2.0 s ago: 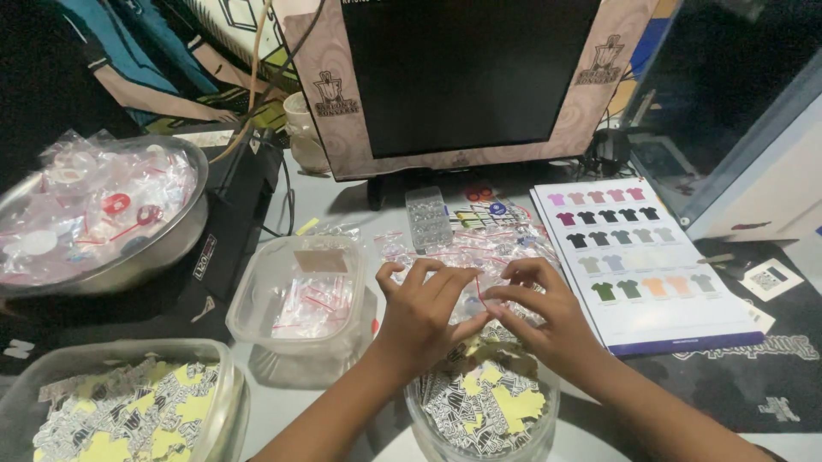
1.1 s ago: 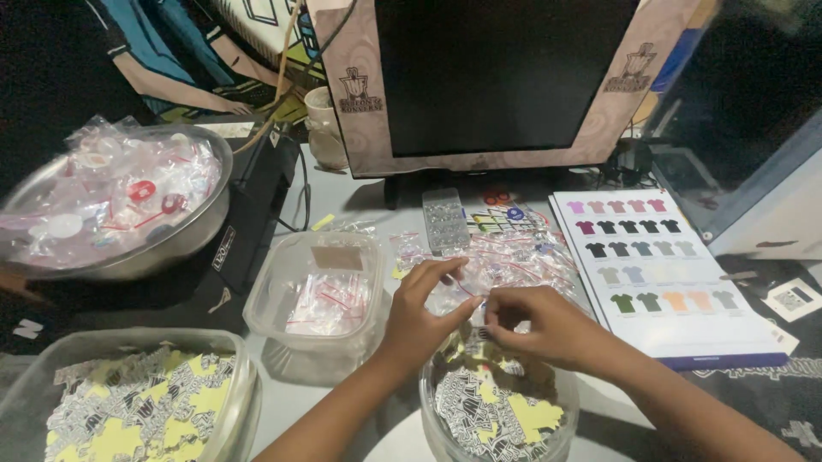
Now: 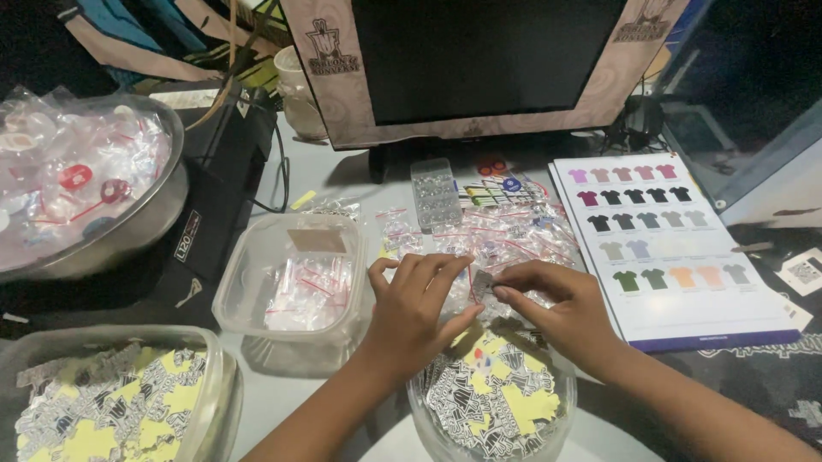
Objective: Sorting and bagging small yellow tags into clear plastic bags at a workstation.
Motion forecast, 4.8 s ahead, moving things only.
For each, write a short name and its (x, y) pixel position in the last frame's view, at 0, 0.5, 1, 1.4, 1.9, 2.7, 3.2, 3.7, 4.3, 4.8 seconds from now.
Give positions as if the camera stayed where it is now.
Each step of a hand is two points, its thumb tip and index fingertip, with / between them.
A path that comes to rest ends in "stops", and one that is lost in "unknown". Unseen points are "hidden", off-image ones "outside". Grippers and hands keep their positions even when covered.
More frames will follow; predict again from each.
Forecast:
small clear zip bag with red seal: (460, 290) (465, 294) (487, 306) (508, 325) (443, 284) (451, 286) (451, 286) (451, 286) (454, 287) (461, 290)
black-and-white logo sticker: hidden hidden hidden hidden hidden hidden hidden hidden (510, 266) (494, 281)
left hand: (478, 307)/(466, 263) (473, 305)/(471, 266) (489, 322)/(490, 281) (509, 333)/(510, 310) (471, 287)/(459, 260) (479, 300)/(462, 260) (477, 300)/(465, 267) (478, 301)/(466, 267) (479, 309)/(467, 262) (483, 314)/(476, 274)
right hand: (498, 298)/(496, 280) (497, 290)/(496, 279) (489, 303)/(486, 275) (495, 324)/(506, 326) (474, 346)/(494, 325) (485, 321)/(492, 319) (476, 367)/(467, 343) (478, 388)/(487, 377) (513, 286)/(515, 270) (502, 296)/(502, 266)

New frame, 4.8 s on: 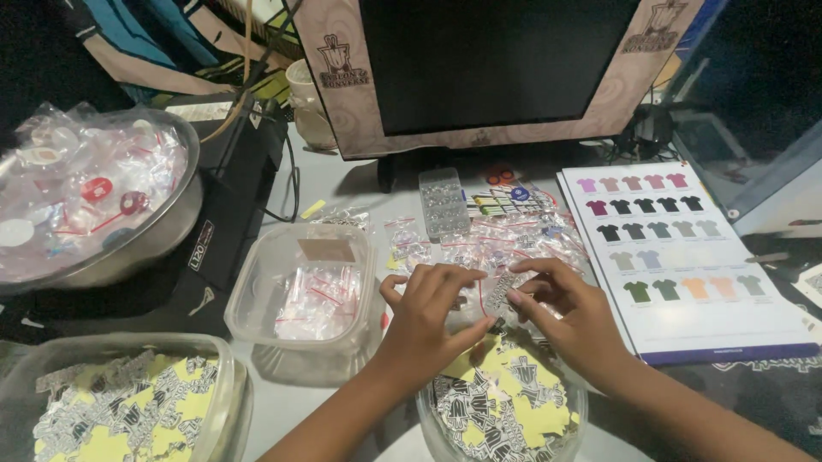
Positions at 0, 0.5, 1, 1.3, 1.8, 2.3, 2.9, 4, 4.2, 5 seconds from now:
small clear zip bag with red seal: (470, 299) (478, 308) (493, 320) (493, 318) (502, 325) (487, 307) (489, 313) (490, 308) (494, 303) (489, 312)
left hand: (492, 323)/(485, 283) (494, 327)/(488, 284) (496, 333)/(499, 296) (502, 332)/(498, 291) (509, 346)/(514, 294) (476, 304)/(479, 270) (492, 330)/(485, 305) (497, 322)/(489, 289) (474, 299)/(481, 292) (479, 306)/(483, 296)
right hand: (511, 305)/(511, 275) (509, 311)/(503, 303) (503, 311)/(511, 307) (509, 310)/(512, 305) (504, 320)/(507, 318) (508, 310)/(506, 297) (510, 314)/(516, 311) (510, 307)/(519, 313) (514, 303)/(511, 302) (506, 328)/(510, 324)

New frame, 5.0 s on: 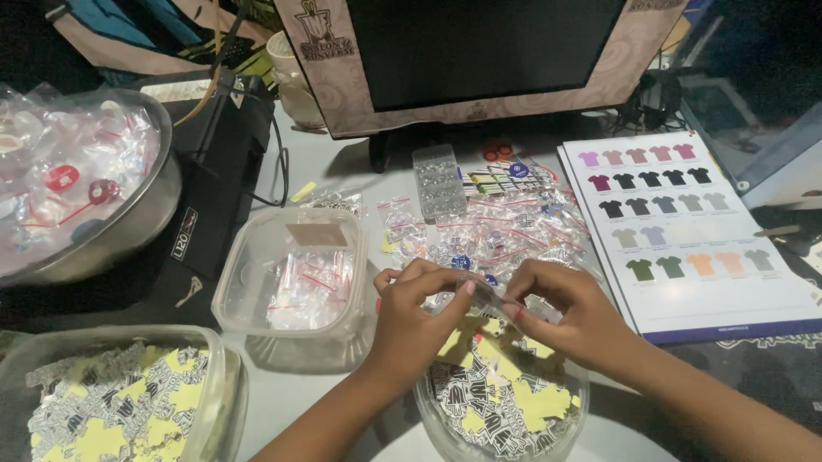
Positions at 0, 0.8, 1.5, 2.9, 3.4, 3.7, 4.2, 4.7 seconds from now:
small clear zip bag with red seal: (485, 296) (492, 296) (491, 307) (454, 290) (455, 290) (455, 288) (467, 291) (469, 290)
left hand: (474, 290)/(479, 280) (482, 298)/(491, 284) (504, 330)/(499, 284) (481, 299)/(468, 270) (482, 299)/(468, 271) (482, 300)/(467, 272) (487, 307)/(477, 267) (488, 309)/(479, 266)
right hand: (503, 313)/(508, 309) (506, 297)/(521, 303) (503, 310)/(521, 280) (492, 380)/(485, 335) (489, 356)/(497, 344) (535, 275)/(531, 278) (525, 288)/(535, 297) (530, 284)/(540, 288)

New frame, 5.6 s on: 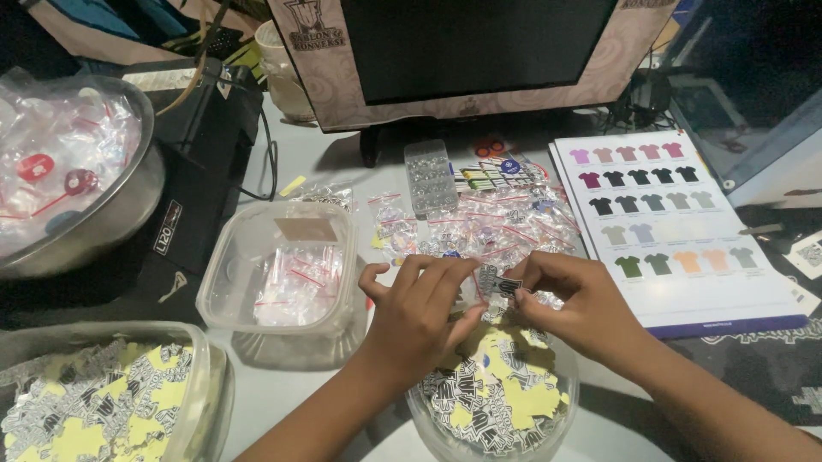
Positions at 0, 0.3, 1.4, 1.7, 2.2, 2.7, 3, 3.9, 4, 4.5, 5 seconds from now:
small clear zip bag with red seal: (467, 290) (476, 291) (474, 293) (477, 296) (482, 300) (482, 296) (476, 292) (478, 289) (482, 293) (488, 298) (478, 287)
left hand: (481, 302)/(476, 264) (483, 306)/(478, 266) (479, 305)/(475, 267) (480, 305)/(479, 269) (484, 310)/(484, 268) (496, 322)/(477, 253) (466, 291)/(473, 265) (471, 294)/(472, 273) (476, 298)/(477, 277) (480, 302)/(481, 284) (469, 286)/(466, 275)
right hand: (513, 294)/(529, 304) (503, 287)/(504, 274) (492, 289)/(488, 281) (498, 299)/(499, 287) (491, 290)/(490, 273) (496, 299)/(495, 288) (500, 295)/(504, 284) (506, 298)/(510, 295) (502, 301)/(512, 296) (496, 301)/(498, 294) (499, 284)/(495, 277)

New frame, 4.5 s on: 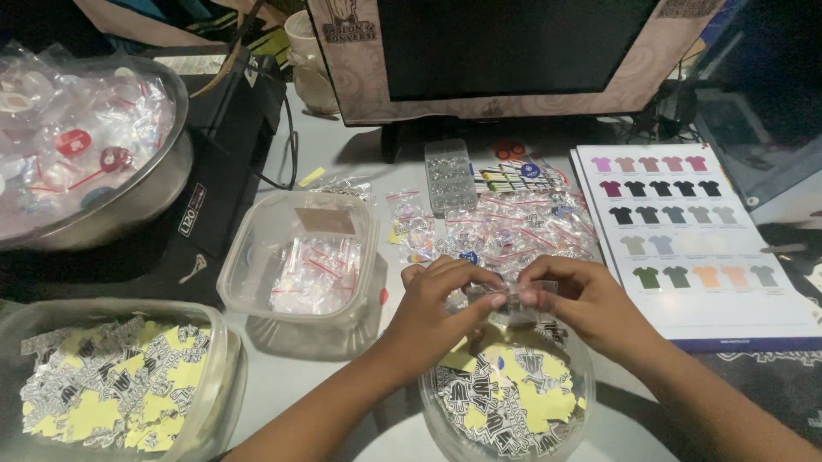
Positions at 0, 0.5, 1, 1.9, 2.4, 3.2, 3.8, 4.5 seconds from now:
small clear zip bag with red seal: (509, 299) (499, 288) (508, 281) (531, 286) (534, 264) (528, 241) (544, 262) (527, 288)
left hand: (501, 302)/(503, 284) (490, 286)/(487, 275) (488, 290)/(481, 283) (481, 303)/(491, 310) (491, 310)/(510, 298) (471, 285)/(468, 247) (482, 309)/(478, 285) (273, 401)/(260, 407)
right hand: (516, 302)/(518, 296) (521, 286)/(517, 279) (536, 274)/(534, 266) (548, 271)/(556, 276) (546, 279)/(548, 281) (552, 247)/(557, 213) (566, 238)/(569, 218) (590, 306)/(607, 312)

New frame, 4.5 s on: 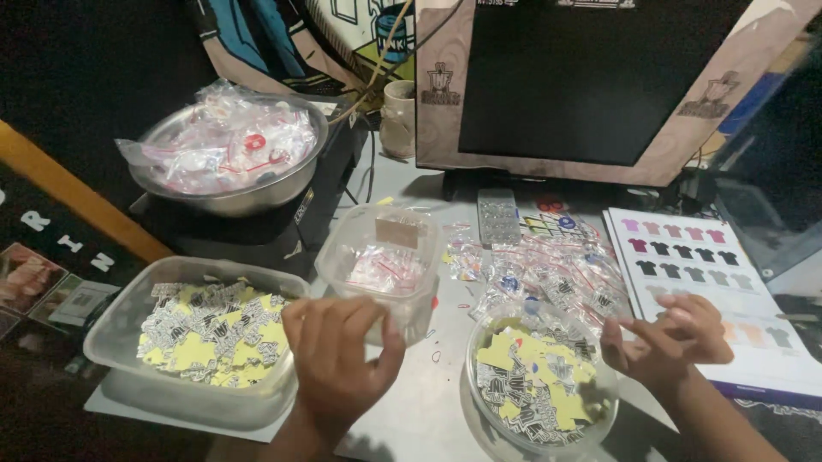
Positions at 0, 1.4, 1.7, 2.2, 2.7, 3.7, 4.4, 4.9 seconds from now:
small clear zip bag with red seal: hidden (572, 275) (592, 290) (550, 297) (542, 303) (539, 299) (528, 290) (508, 275)
left hand: (387, 315)/(379, 315) (553, 277)/(550, 272) (578, 291)/(583, 272) (527, 295)/(534, 287) (547, 322)/(550, 274) (552, 313)/(548, 277) (545, 304)/(539, 271) (532, 293)/(523, 258)
right hand: (617, 315)/(632, 318) (585, 304)/(612, 279) (627, 294)/(611, 288) (569, 293)/(565, 293) (558, 307)/(559, 311) (565, 317)/(553, 303) (589, 298)/(575, 298) (504, 369)/(515, 358)

